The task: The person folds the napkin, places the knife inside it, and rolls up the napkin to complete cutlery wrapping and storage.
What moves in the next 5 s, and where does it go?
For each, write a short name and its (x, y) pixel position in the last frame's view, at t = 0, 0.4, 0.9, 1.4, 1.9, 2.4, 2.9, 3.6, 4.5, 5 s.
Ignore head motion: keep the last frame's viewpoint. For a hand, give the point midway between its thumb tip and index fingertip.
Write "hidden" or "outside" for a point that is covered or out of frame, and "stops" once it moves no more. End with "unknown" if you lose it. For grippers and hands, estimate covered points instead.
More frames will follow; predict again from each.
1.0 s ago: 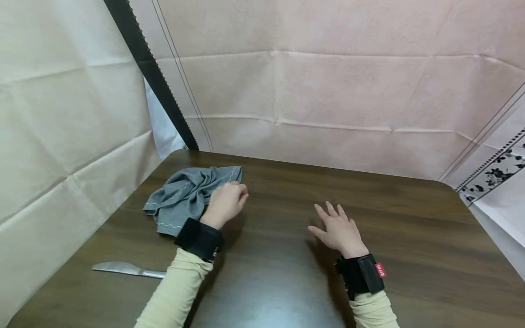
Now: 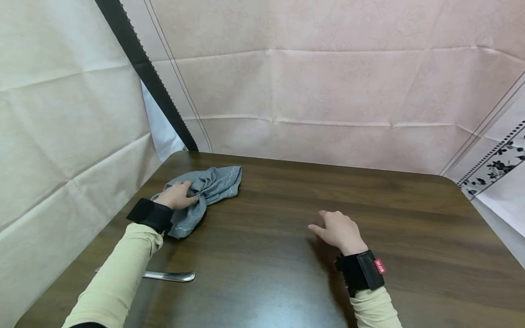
gray cloth napkin with white stitching: (201, 193) (203, 194) (219, 199) (237, 203) (264, 211) (289, 217) (301, 220) (295, 221) (295, 221) (276, 217)
left hand: (193, 189) (196, 192) (210, 195) (229, 198) (256, 206) (282, 214) (293, 218) (272, 226) (253, 214) (223, 187)
right hand: (313, 221) (315, 222) (313, 220) (314, 219) (313, 220) (312, 224) (314, 229) (318, 240) (327, 250) (332, 250)

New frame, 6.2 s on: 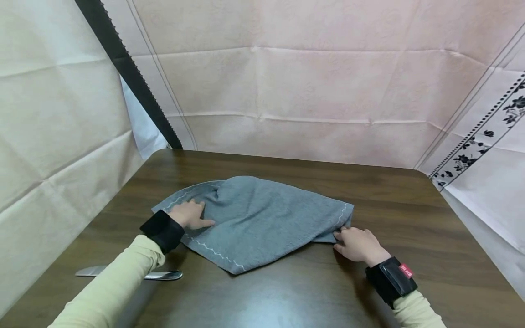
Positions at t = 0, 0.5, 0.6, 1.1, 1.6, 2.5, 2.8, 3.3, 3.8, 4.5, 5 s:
gray cloth napkin with white stitching: (254, 217) (254, 216) (254, 217) (251, 218) (252, 220) (251, 224) (253, 224) (252, 227) (254, 229) (255, 228) (263, 229)
right hand: (333, 243) (332, 245) (327, 239) (299, 227) (308, 233) (293, 250) (296, 265) (315, 237) (319, 232) (309, 231) (332, 226)

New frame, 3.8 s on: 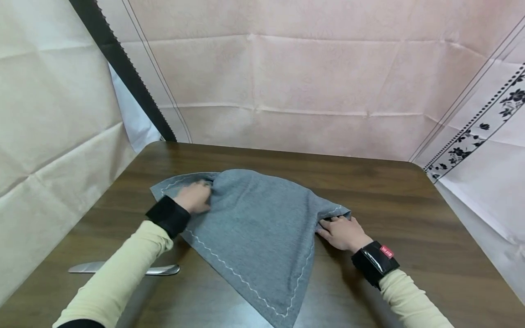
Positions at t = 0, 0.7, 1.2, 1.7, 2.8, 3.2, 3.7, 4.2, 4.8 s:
gray cloth napkin with white stitching: (251, 223) (252, 223) (261, 223) (261, 223) (253, 225) (266, 233) stops
right hand: (317, 226) (307, 225) (329, 220) (328, 217) (314, 218) (349, 235) (320, 217) (308, 221) (309, 223)

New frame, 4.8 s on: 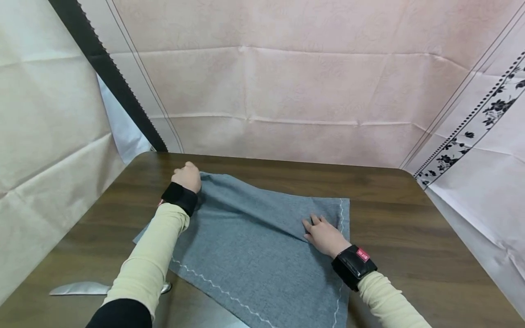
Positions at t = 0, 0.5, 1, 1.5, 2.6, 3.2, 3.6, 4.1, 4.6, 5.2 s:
gray cloth napkin with white stitching: (260, 241) (257, 242) (259, 241) (262, 246) (264, 238) (267, 235) (266, 235) (270, 231) (272, 229) (274, 226)
left hand: (194, 175) (230, 178) (230, 186) (218, 202) (191, 175) (216, 176) (224, 196) (219, 205) (221, 197) (221, 190)
right hand: (303, 230) (302, 229) (333, 204) (330, 240) (353, 231) (340, 201) (321, 229) (325, 221) (328, 219) (329, 216)

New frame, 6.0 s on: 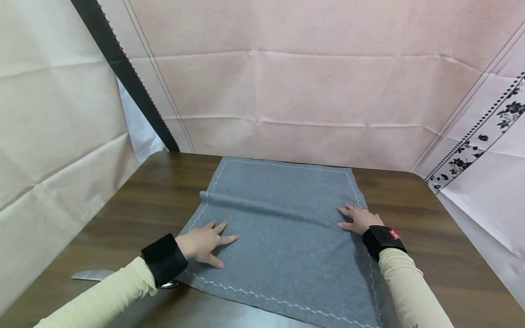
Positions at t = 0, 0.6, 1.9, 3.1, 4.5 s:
gray cloth napkin with white stitching: (281, 226) (281, 231) (281, 231) (281, 231) (281, 237)
left hand: (230, 251) (227, 227) unknown
right hand: (337, 217) (332, 219) (289, 236) (337, 243) (324, 239)

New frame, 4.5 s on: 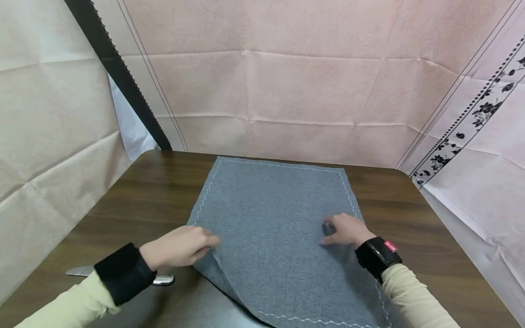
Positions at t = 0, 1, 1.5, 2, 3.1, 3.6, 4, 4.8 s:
gray cloth napkin with white stitching: (277, 231) (279, 232) (283, 228) (292, 220) (306, 209) stops
left hand: (211, 250) (232, 212) (236, 240) (252, 241) (268, 227) (272, 223) stops
right hand: (317, 233) (255, 223) (284, 201) (304, 192) (333, 175) (338, 176) (322, 210) (353, 199)

